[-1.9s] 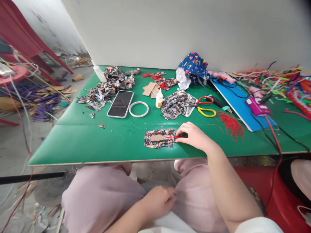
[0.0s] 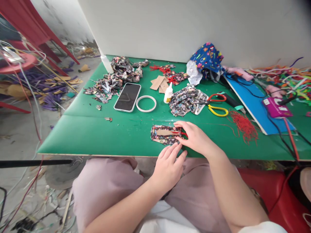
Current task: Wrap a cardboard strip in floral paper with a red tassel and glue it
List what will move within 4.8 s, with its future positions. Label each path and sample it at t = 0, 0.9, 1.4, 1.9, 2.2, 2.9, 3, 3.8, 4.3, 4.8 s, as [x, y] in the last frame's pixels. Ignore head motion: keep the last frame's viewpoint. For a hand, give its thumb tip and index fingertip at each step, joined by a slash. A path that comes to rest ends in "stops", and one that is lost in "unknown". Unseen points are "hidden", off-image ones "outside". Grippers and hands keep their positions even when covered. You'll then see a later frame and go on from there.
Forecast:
floral-wrapped cardboard strip with red tassel: [166, 133] [167, 132] [174, 123] [167, 132] stops
left hand: [180, 161]/[187, 152] [164, 149]/[170, 143] [166, 148]/[170, 145] [166, 148]/[171, 144] [166, 149]/[171, 145] [151, 129]/[157, 122] [151, 129]/[156, 122] [157, 135]/[159, 126] [160, 139]/[159, 124] [161, 140]/[156, 120]
right hand: [178, 136]/[173, 126] [177, 137]/[174, 127] [183, 132]/[185, 118] [178, 137]/[175, 128] [177, 137]/[174, 129] [175, 138]/[172, 127] [175, 138]/[172, 127] [183, 135]/[181, 118] [178, 139]/[175, 122] [175, 138]/[170, 123]

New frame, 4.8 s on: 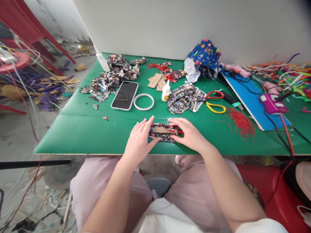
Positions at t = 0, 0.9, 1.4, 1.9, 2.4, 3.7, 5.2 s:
floral-wrapped cardboard strip with red tassel: [163, 130] [163, 131] [164, 131] [164, 131] [169, 128] [172, 123] [170, 139]
left hand: [159, 137]/[154, 118] [159, 137]/[155, 119] [158, 136]/[156, 121] [160, 139]/[158, 124] [160, 138]/[158, 122] [178, 124]/[179, 121] [168, 130]/[176, 138]
right hand: [173, 136]/[168, 121] [172, 136]/[167, 123] [172, 136]/[169, 127] [172, 136]/[169, 126] [179, 134]/[177, 123] [171, 137]/[189, 123] [198, 120]/[188, 126]

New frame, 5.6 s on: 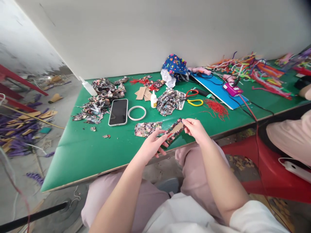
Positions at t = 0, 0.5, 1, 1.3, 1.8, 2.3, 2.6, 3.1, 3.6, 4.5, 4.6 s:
small glue bottle with yellow label: [154, 100] [154, 100] [154, 100] [152, 100] [161, 114] [167, 115] [164, 115] [165, 115] [162, 115] stops
loose floral paper piece: [148, 129] [147, 128] [143, 127] stops
left hand: [167, 135]/[167, 133] [156, 135]/[153, 129] [156, 117]/[157, 117] [142, 107]/[145, 106] [157, 119]/[155, 114] [173, 125]/[170, 129] [170, 122]/[171, 125] [170, 123]/[171, 122] [166, 123]/[167, 124] [165, 123]/[163, 124] [165, 123]/[163, 125]
right hand: [181, 119]/[183, 128] [183, 122]/[186, 129] [157, 103]/[161, 93] [150, 104]/[150, 99] [159, 119]/[158, 113] [158, 116]/[161, 117] [170, 101]/[157, 115] [171, 103]/[154, 114] [167, 107]/[153, 117] [159, 114]/[153, 115] [159, 114]/[153, 115]

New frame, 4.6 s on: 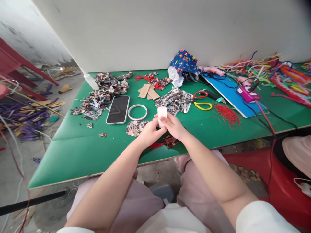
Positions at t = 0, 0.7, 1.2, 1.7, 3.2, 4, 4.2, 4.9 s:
small glue bottle with yellow label: [162, 116] [162, 116] [162, 115] [167, 113] [168, 113] [169, 112] [178, 108] [183, 107]
left hand: [166, 127]/[164, 128] [167, 127]/[164, 129] [167, 128]/[166, 126] [124, 110]/[118, 109] unknown
right hand: [160, 117]/[154, 117] [159, 117]/[154, 118] [160, 117]/[157, 118] [163, 112]/[162, 114] [165, 112]/[163, 112] [165, 111]/[165, 113] [172, 108]/[173, 107] [177, 106]/[177, 106]

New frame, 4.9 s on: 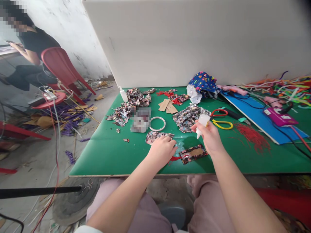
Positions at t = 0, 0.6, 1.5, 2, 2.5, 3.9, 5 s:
small glue bottle with yellow label: [202, 124] [202, 124] [205, 127] [205, 133] [194, 137] [188, 141] [193, 141]
left hand: [177, 147]/[175, 146] [158, 148]/[160, 144] [174, 158]/[174, 158] [171, 157]/[171, 157] [171, 158]/[172, 156] [178, 165]/[180, 165] [140, 120]/[141, 115]
right hand: [196, 123]/[196, 122] [196, 123]/[196, 122] [197, 123]/[198, 127] [205, 126]/[196, 131] [187, 136]/[190, 136] [184, 136]/[186, 140] [189, 136]/[188, 139]

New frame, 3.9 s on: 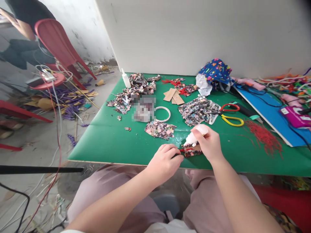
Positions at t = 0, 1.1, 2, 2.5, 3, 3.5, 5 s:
small glue bottle with yellow label: [196, 135] [201, 135] [210, 138] [211, 136] [208, 135] stops
left hand: [181, 159]/[184, 159] [142, 109]/[144, 103] [180, 137]/[186, 139] [187, 144]/[192, 147] [194, 147]/[197, 147] [175, 126]/[175, 126] [148, 108]/[143, 103]
right hand: [192, 130]/[193, 133] [197, 130]/[196, 133] [201, 134]/[204, 136] [196, 132]/[201, 134] [198, 135]/[201, 128] [196, 137]/[199, 130] [196, 133]/[198, 130]

